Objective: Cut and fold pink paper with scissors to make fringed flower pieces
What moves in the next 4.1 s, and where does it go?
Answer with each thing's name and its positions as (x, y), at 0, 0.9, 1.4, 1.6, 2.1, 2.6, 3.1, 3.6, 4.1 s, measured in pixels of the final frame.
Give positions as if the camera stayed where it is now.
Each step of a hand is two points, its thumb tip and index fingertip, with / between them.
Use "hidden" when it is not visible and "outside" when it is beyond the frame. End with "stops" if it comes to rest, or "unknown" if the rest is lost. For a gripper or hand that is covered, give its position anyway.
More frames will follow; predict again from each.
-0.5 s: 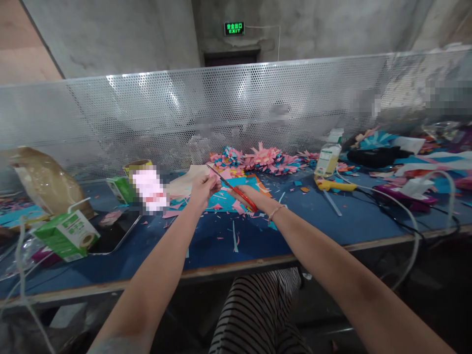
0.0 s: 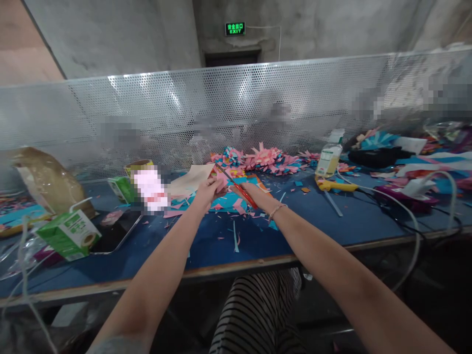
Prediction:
red and yellow handled scissors: (240, 191) (249, 202) stops
small pink paper piece: (221, 180) (230, 188) (235, 187) (232, 184) (232, 184) (231, 187) (231, 182) (231, 186) (230, 187)
left hand: (225, 178)/(223, 183) (234, 190)/(231, 190) (232, 190)/(230, 189) (230, 186)/(228, 187) (235, 189)/(235, 187) (231, 191)/(231, 186) (230, 191)/(230, 181) (224, 190)/(228, 185) (231, 187)/(229, 184)
right hand: (233, 190)/(242, 195) (233, 185)/(235, 188) (239, 177)/(240, 183) (232, 187)/(236, 188) (231, 191)/(240, 194) (236, 190)/(235, 187) (234, 189)/(231, 181) (238, 184)/(235, 184) (234, 186)/(235, 183)

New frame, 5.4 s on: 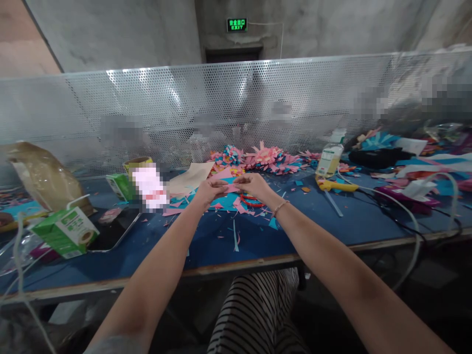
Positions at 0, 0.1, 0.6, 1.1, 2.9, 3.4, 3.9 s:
red and yellow handled scissors: (250, 202) (250, 202) (250, 202) (250, 202) (241, 187) (238, 187) hidden
small pink paper piece: (232, 188) (231, 188) (231, 188) (231, 188) (219, 178) stops
left hand: (231, 188)/(228, 184) (231, 188)/(228, 185) (232, 187)/(230, 184) (232, 187)/(230, 189) (220, 176)/(218, 180) stops
right hand: (234, 187)/(234, 184) (235, 186)/(234, 184) (233, 187)/(233, 188) (233, 187)/(234, 189) (234, 191)/(238, 194) (233, 189)/(239, 199) unknown

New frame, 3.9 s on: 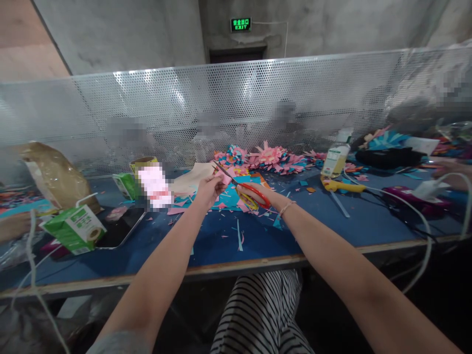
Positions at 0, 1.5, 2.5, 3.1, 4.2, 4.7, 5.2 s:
small pink paper piece: (223, 176) (230, 188) (234, 186) (235, 184) (236, 186) (228, 175) (220, 172)
left hand: (223, 177)/(223, 179) (233, 186)/(227, 186) (233, 188)/(232, 185) (235, 187)/(232, 182) (238, 185)/(235, 187) (229, 177)/(225, 179) (222, 172)/(217, 175)

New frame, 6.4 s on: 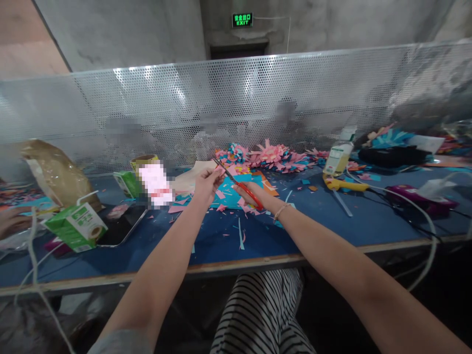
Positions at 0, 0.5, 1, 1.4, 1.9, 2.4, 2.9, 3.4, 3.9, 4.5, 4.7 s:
red and yellow handled scissors: (240, 187) (249, 195) (255, 201) stops
small pink paper piece: (221, 171) (225, 174) (237, 187) (236, 187) (237, 183) (231, 176) (233, 176) (235, 180) stops
left hand: (223, 168)/(217, 173) (226, 175)/(222, 175) (237, 185)/(236, 184) (238, 180)/(236, 185) (234, 180)/(235, 182) (234, 182)/(235, 176) (233, 180)/(230, 179) (230, 175)/(234, 176) (234, 180)/(232, 175) stops
right hand: (231, 191)/(236, 194) (249, 191)/(252, 189) (236, 184)/(240, 189) (236, 186)/(243, 187) (241, 180)/(239, 175) (241, 180)/(237, 174) (236, 182)/(240, 183) (243, 175)/(240, 174) (242, 178)/(239, 176) stops

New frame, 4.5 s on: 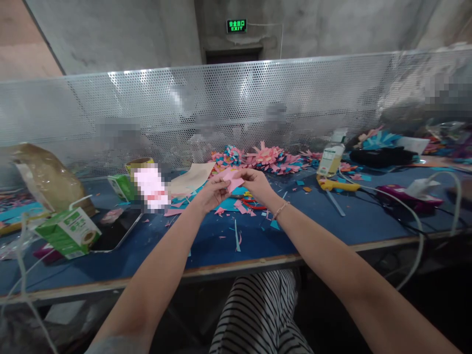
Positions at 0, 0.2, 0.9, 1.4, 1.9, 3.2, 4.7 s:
right hand: (236, 182)/(234, 179) (237, 182)/(235, 177) (235, 184)/(236, 176) (238, 180)/(236, 174) (239, 176)/(240, 170) (236, 179)/(236, 175) (236, 179)/(234, 178)

